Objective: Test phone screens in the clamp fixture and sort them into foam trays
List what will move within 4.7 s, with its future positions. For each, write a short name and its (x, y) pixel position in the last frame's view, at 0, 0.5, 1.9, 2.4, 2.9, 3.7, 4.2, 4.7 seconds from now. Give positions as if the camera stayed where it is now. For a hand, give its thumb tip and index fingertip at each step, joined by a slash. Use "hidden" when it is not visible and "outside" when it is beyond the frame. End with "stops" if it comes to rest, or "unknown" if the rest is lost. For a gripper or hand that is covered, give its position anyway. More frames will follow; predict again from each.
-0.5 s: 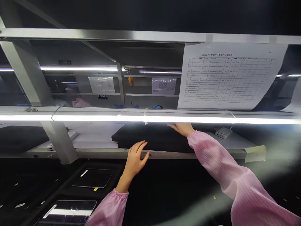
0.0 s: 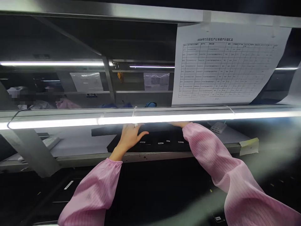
empty black foam tray: hidden hidden hidden hidden (154, 145) (196, 197) (177, 156) (167, 135)
black foam tray with phones: (141, 128) (150, 134) hidden (153, 128) (152, 130) (154, 128) (157, 136) hidden
left hand: (147, 132)/(142, 127) (142, 145)/(144, 139) unknown
right hand: (161, 123)/(163, 120) (166, 135)/(162, 132) (140, 140)/(142, 139) unknown

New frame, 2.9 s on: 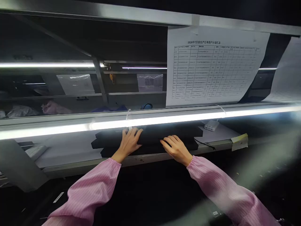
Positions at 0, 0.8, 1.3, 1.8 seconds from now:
empty black foam tray: (150, 147) (194, 195) (174, 156) (163, 136)
black foam tray with phones: (148, 132) (150, 130) (153, 137) hidden
left hand: (141, 142)/(143, 131) (141, 134)/(148, 127) (151, 147)/(149, 141) (142, 146)/(139, 142)
right hand: (167, 143)/(161, 138) outside/(195, 223) unknown

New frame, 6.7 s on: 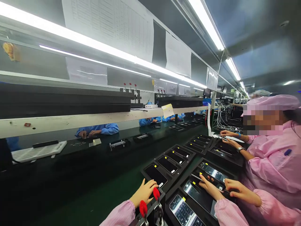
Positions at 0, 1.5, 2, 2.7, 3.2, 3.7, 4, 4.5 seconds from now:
phone with yellow sticker: (185, 212) hidden hidden outside outside outside outside outside
red-handled toggle clamp: (144, 215) (144, 215) (144, 215) (144, 215) (144, 215) (144, 215) (144, 215) outside
left hand: (156, 199)/(161, 188) (126, 195)/(129, 188) unknown

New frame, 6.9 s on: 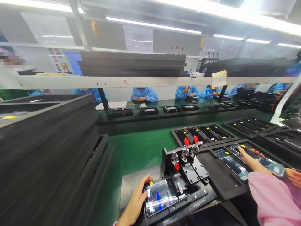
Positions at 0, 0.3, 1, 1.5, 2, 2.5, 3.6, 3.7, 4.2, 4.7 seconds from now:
phone with yellow sticker: (162, 196) (162, 196) (164, 195) (164, 195) (163, 195) (163, 196) (163, 194) (167, 192) stops
red-handled toggle clamp: (175, 161) (175, 161) (175, 161) (176, 160) (176, 161) (176, 161) (176, 153) stops
red-handled toggle clamp: (186, 149) (186, 149) (186, 149) (186, 149) (186, 149) (186, 149) (186, 149) (186, 149) (186, 152) (186, 157)
left hand: (147, 189)/(149, 176) (146, 189)/(148, 177) (147, 186)/(148, 176) (147, 187)/(148, 177) (147, 188)/(148, 177) (147, 188)/(148, 178) (155, 224)/(152, 189) (160, 222)/(157, 187) (162, 218)/(160, 185) (163, 217)/(159, 182)

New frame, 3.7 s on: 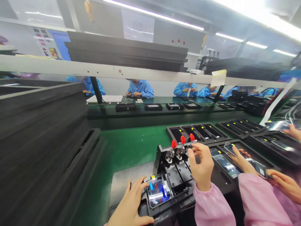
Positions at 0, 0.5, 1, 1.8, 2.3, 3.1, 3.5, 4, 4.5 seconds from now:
phone with yellow sticker: (159, 191) (160, 191) (160, 191) (159, 191) (160, 191) (160, 191) (159, 191) (169, 188) (170, 187)
red-handled toggle clamp: (181, 146) (182, 151) (180, 156) (180, 156) (180, 156) (180, 156) (180, 155) (181, 152) (181, 152)
red-handled toggle clamp: (191, 142) (191, 142) (191, 142) (191, 142) (191, 142) (191, 142) (191, 142) (192, 140) (189, 152)
left hand: (150, 222)/(149, 186) (152, 218)/(153, 183) (154, 217)/(152, 180) (148, 218)/(149, 178) (148, 218)/(149, 178) (146, 216)/(149, 178) (150, 217)/(150, 178) (165, 212)/(162, 178) (165, 210)/(163, 178)
right hand: (190, 152)/(191, 148) (195, 156)/(194, 141) (188, 170)/(188, 161) (179, 161)/(182, 166) (179, 161)/(182, 167) (179, 161)/(182, 167) (180, 161)/(184, 169) (195, 143)/(195, 135) (194, 165)/(192, 157)

